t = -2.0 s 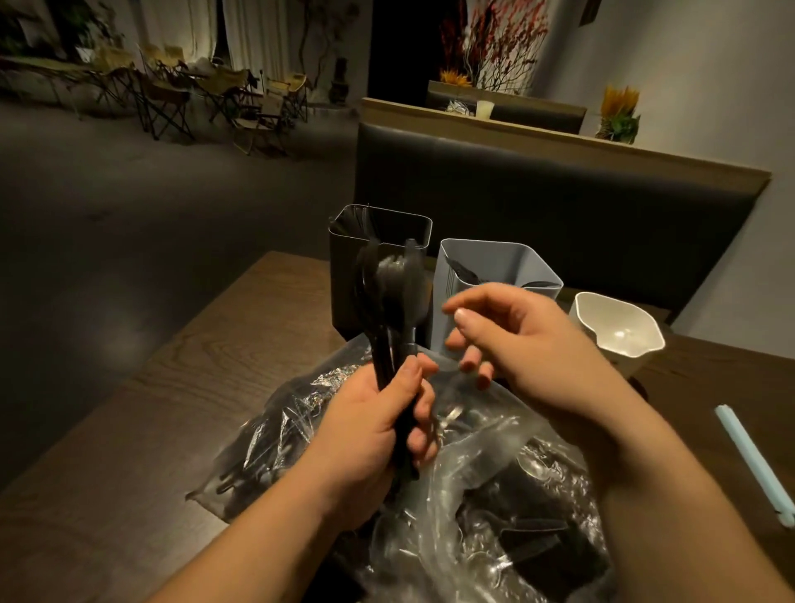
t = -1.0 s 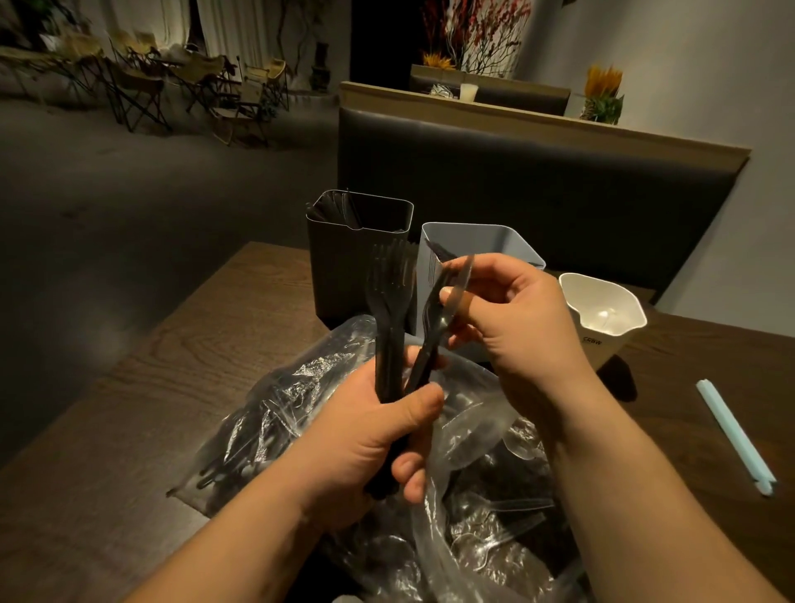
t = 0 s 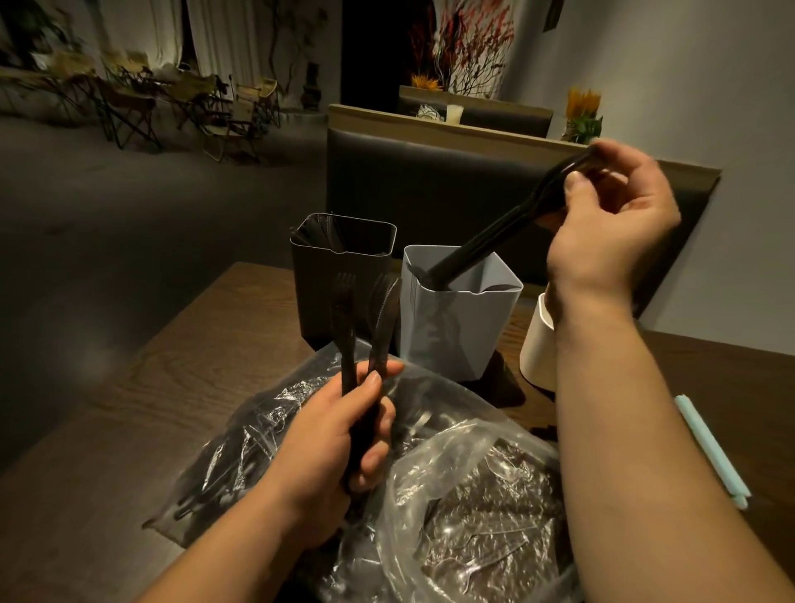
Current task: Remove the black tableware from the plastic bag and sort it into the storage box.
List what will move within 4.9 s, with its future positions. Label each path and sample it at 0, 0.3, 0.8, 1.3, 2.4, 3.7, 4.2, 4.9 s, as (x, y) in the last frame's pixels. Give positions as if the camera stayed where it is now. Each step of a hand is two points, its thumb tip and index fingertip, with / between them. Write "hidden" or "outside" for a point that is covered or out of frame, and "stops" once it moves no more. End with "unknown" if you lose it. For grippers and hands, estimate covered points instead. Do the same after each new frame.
bunch of black plastic forks: (509, 224) (519, 232) (482, 291) hidden hidden hidden hidden hidden
bunch of black plastic forks: (352, 370) (354, 372) (364, 376) (398, 386) (409, 366) hidden hidden hidden
dark plastic knife: (380, 361) (382, 370) (406, 369) (438, 392) (437, 385) (375, 334) (401, 179) (354, 239)
left hand: (382, 378)/(409, 367) (372, 372)/(395, 369) (386, 381)/(409, 370) (436, 431)/(431, 422) (422, 407)/(428, 426) (384, 375)/(398, 358) (360, 362)/(372, 359) (437, 450)/(455, 430)
right hand: (581, 172)/(602, 138) (572, 187)/(581, 150) (467, 269)/(457, 241) (421, 314)/(406, 296) (442, 282)/(431, 261) (383, 291)/(382, 265) (439, 143)/(470, 115) (426, 286)/(414, 278)

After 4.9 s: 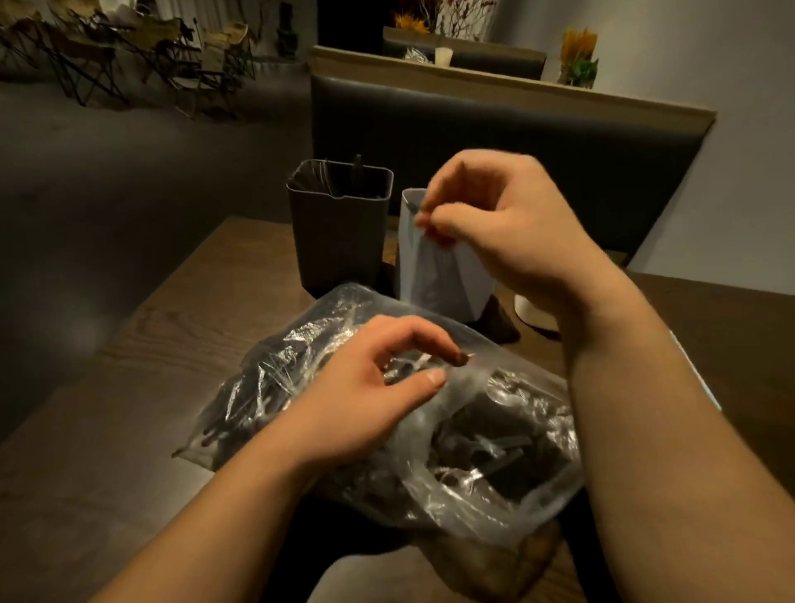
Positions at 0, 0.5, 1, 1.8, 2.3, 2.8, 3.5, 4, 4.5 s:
clear plastic bag: (391, 410) (409, 408) (398, 407) (396, 425) (385, 423) stops
few small clear plastic spoons: hidden hidden hidden (481, 417) (519, 363) (522, 345) (508, 357) (493, 359) (480, 361)
left hand: (445, 370)/(460, 352) (452, 428)/(402, 391) (475, 478)/(448, 427) (472, 437)/(438, 410) (494, 390)/(502, 355) (466, 389)/(477, 360) (452, 365)/(479, 361) (450, 355)/(483, 358) (463, 363)/(482, 344)
right hand: (430, 218)/(418, 211) (450, 411)/(439, 331) (469, 489)/(447, 367) (495, 406)/(487, 393) (523, 375)/(507, 366) (520, 355)/(513, 349) (484, 383)/(484, 384) (483, 372)/(473, 376) (485, 371)/(459, 391)

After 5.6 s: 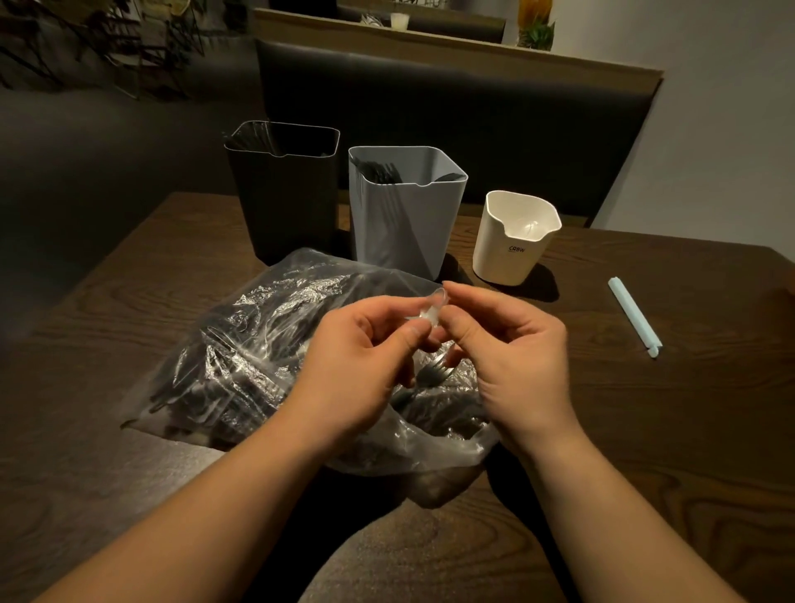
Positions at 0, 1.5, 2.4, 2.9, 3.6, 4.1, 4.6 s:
clear plastic bag: (317, 361) (360, 350) (334, 375) (342, 369) (331, 366) stops
few small clear plastic spoons: (432, 317) (538, 229) hidden hidden hidden hidden hidden
bunch of small clear plastic spoons: hidden hidden (361, 398) (347, 382) (443, 316) (430, 329) (432, 351)
left hand: (427, 321)/(441, 309) (441, 379)/(458, 370) (360, 447)/(343, 417) (344, 435)/(320, 436) (418, 335)/(419, 261) (417, 318)/(428, 299) (423, 328)/(447, 317)
right hand: (445, 315)/(445, 287) (539, 216)/(537, 213) (395, 375)/(335, 348) (365, 379)/(351, 373) (429, 355)/(411, 345) (410, 355)/(403, 344) (417, 403)/(403, 404)

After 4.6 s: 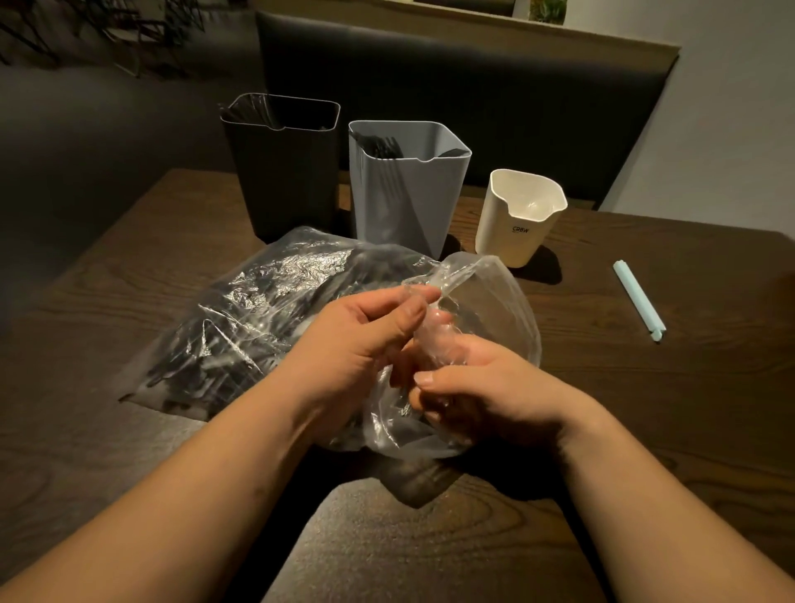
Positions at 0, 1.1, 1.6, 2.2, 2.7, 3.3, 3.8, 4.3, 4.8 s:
bunch of small clear plastic spoons: (429, 326) (423, 333) (407, 335) (417, 336) (423, 336) (422, 329) (410, 326) (412, 337) (420, 337)
left hand: (421, 304)/(446, 295) (417, 299)/(419, 300) (396, 290)/(411, 300) (420, 308)/(429, 292) (431, 314)/(435, 296) (429, 318)/(439, 280) (412, 298)/(419, 274) (423, 310)/(426, 290) (423, 308)/(425, 290)
right hand: (414, 381)/(401, 382) (438, 309)/(438, 309) (417, 322)/(406, 302) (440, 302)/(434, 314) (441, 302)/(435, 322) (450, 327)/(452, 355) (470, 286)/(462, 336) (452, 326)/(431, 315) (432, 312)/(425, 293)

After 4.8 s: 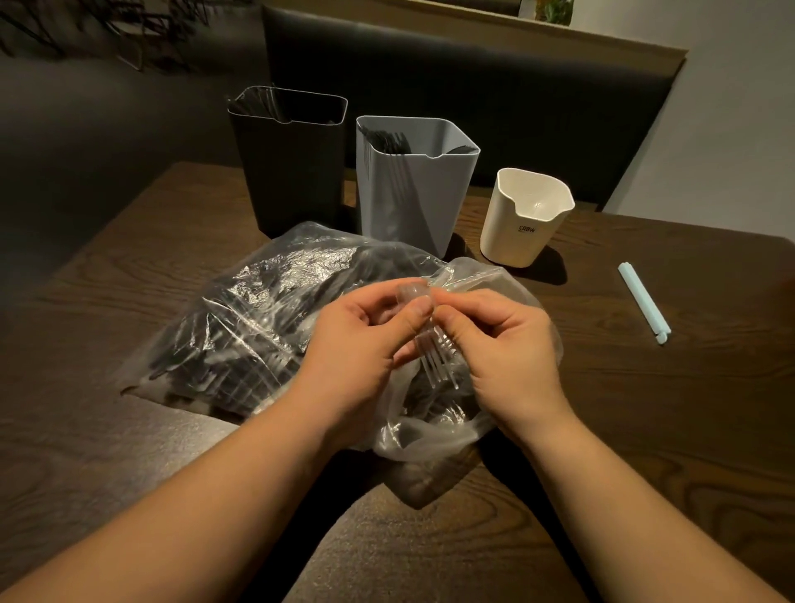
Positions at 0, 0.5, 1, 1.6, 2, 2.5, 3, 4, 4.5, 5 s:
clear plastic bag: (332, 339) (332, 339) (332, 339) (332, 339) (332, 339) (332, 339) (332, 339) (332, 339) (355, 339) (339, 331)
bunch of small clear plastic spoons: (429, 333) (413, 331) (411, 327) (409, 308) (422, 317) (436, 293) (571, 146) hidden hidden hidden
left hand: (430, 304)/(432, 287) (412, 290)/(409, 273) (407, 283)/(404, 268) (405, 281)/(391, 249) (424, 325)/(411, 244) (457, 327)/(432, 275) (466, 295)/(455, 265) (440, 297)/(444, 281) (429, 367)/(397, 373) (358, 373)/(271, 307)
right hand: (439, 309)/(433, 289) (417, 322)/(415, 293) (419, 329)/(429, 315) (428, 308)/(428, 295) (409, 305)/(410, 291) (443, 293)/(441, 283) (599, 127)/(606, 115) (537, 205)/(545, 183) (501, 294)/(482, 288) (401, 372)/(369, 289)

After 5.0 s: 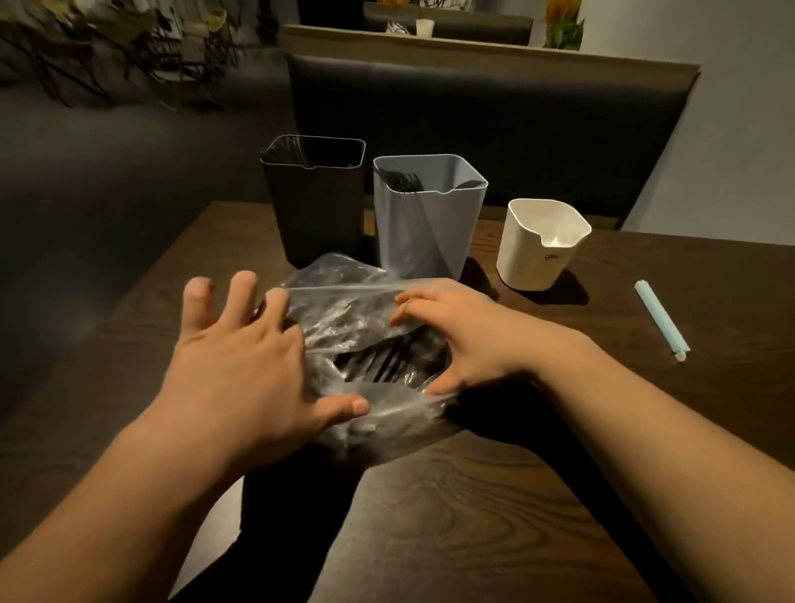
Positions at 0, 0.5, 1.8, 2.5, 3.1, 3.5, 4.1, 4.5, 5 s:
bundle of black plastic cutlery: (388, 361) (384, 358) (385, 368) (414, 347) (423, 316) (424, 320) (439, 308) (442, 304) (445, 313)
small clear plastic spoon: hidden hidden hidden hidden hidden (324, 266) (287, 250) (289, 247) (284, 251)
left hand: (377, 396)/(299, 334) (377, 412)/(353, 394) (344, 434)/(359, 329) (328, 386)/(329, 359) (315, 303)/(300, 321) (305, 268)/(304, 285) (307, 255)/(320, 280) (307, 247)/(322, 279) (307, 254)/(316, 276)
right hand: (418, 393)/(387, 315) (405, 394)/(346, 316) (397, 381)/(350, 349) (416, 359)/(373, 345) (425, 348)/(400, 331) (425, 356)/(407, 342) (433, 348)/(437, 332) (425, 347)/(416, 326) (440, 351)/(443, 339)

